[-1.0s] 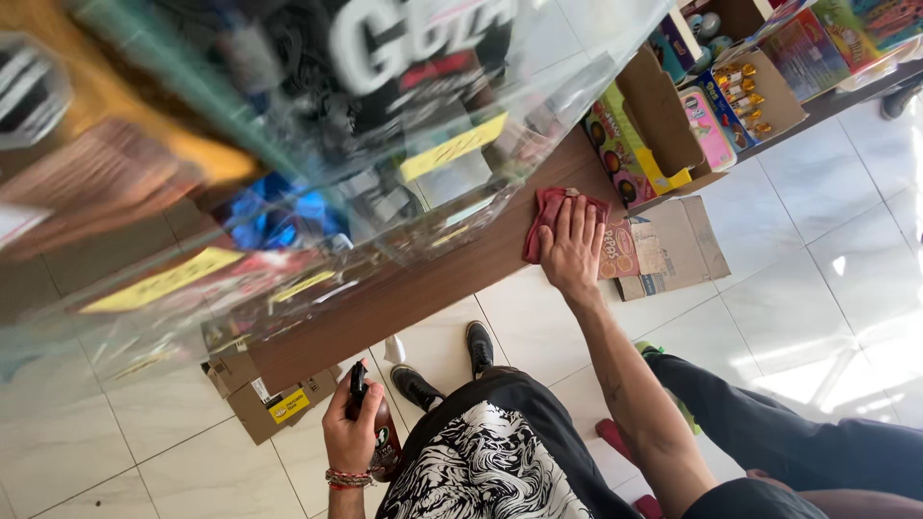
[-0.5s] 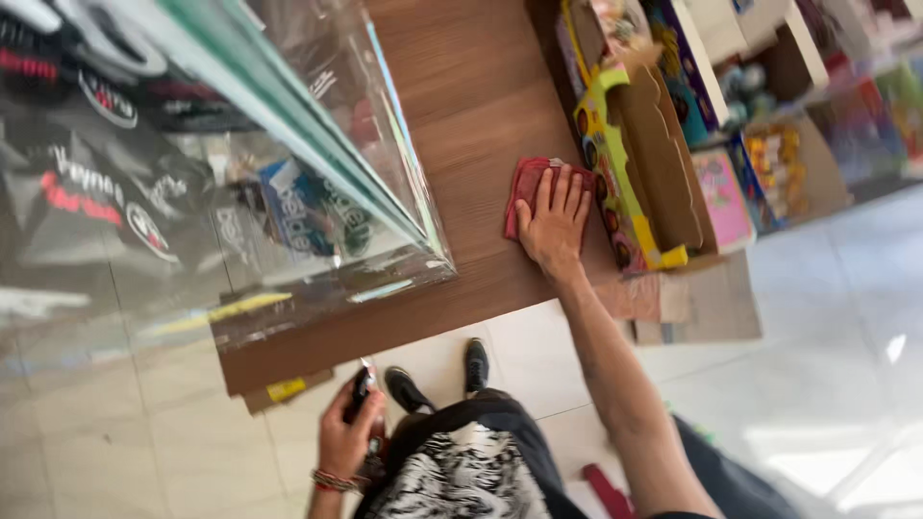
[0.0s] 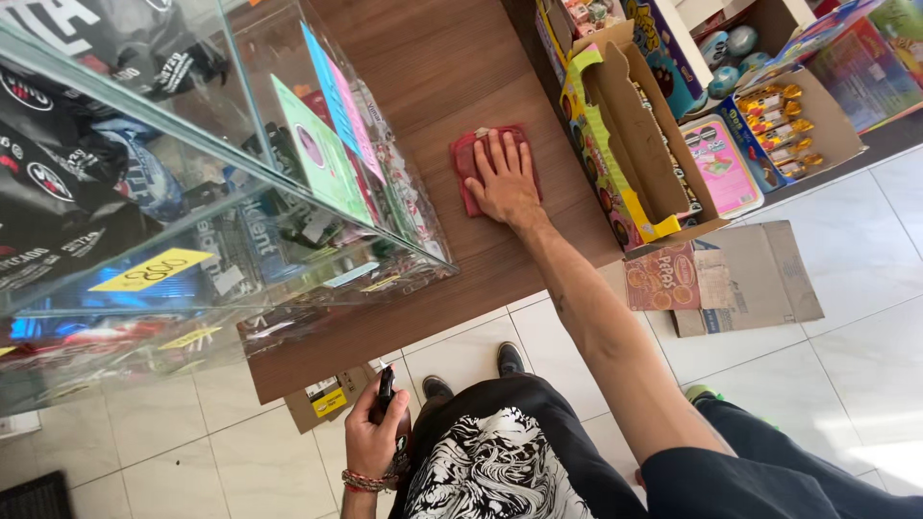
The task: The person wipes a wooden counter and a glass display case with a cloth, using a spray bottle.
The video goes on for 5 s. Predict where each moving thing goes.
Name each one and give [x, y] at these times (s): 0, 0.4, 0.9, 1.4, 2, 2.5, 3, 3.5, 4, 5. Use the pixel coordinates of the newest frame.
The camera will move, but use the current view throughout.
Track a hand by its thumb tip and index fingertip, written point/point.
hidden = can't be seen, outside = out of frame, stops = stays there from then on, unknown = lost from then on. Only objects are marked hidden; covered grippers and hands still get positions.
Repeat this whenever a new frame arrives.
red cloth: [490, 167] [504, 226] [528, 177] [480, 291] [294, 353] [272, 297] [245, 195] [237, 145] [240, 142] [298, 56]
dark spray bottle: [391, 420] [397, 410] [386, 428] [301, 491] outside outside [30, 444] outside outside [71, 13]
left hand: [402, 394]/[394, 372] [409, 386]/[407, 384] [393, 406]/[386, 387] [300, 462]/[288, 437] outside [119, 507]/[120, 485] [30, 418]/[36, 400] outside/[11, 303] outside [88, 5]/[115, 4]
right hand: [467, 181]/[476, 141] [483, 243]/[492, 201] [502, 187]/[516, 151] [464, 306]/[476, 273] [283, 364]/[288, 336] [274, 308]/[267, 283] [237, 201]/[239, 180] [221, 145]/[239, 121] [221, 128]/[259, 120] [290, 31]/[323, 33]

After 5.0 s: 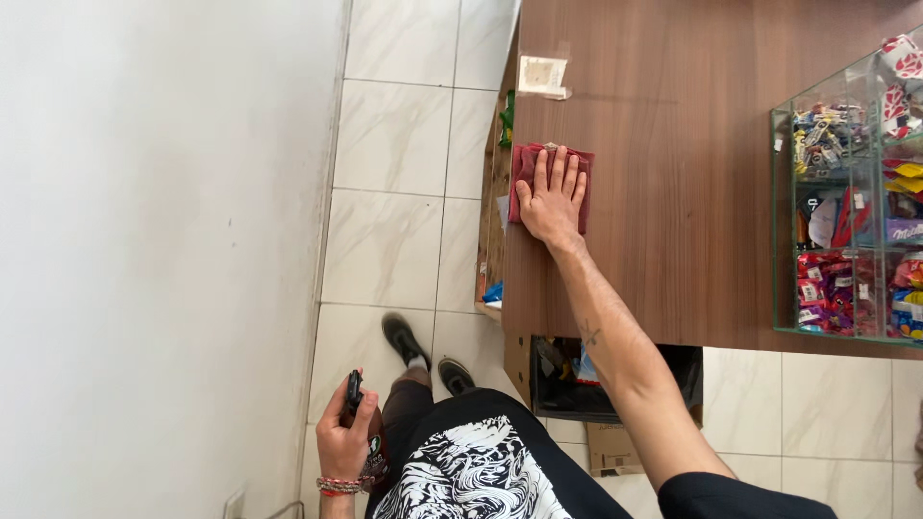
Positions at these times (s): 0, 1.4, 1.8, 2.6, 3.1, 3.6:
red cloth: [551, 186] [695, 32] [621, 36] [582, 24] outside outside
dark spray bottle: [363, 425] [361, 74] outside outside outside outside
left hand: [370, 395]/[359, 372] [382, 56]/[381, 51] outside outside outside outside
right hand: [520, 181]/[544, 148] [677, 16]/[713, 5] [604, 23]/[633, 15] [571, 8]/[598, 8] outside outside

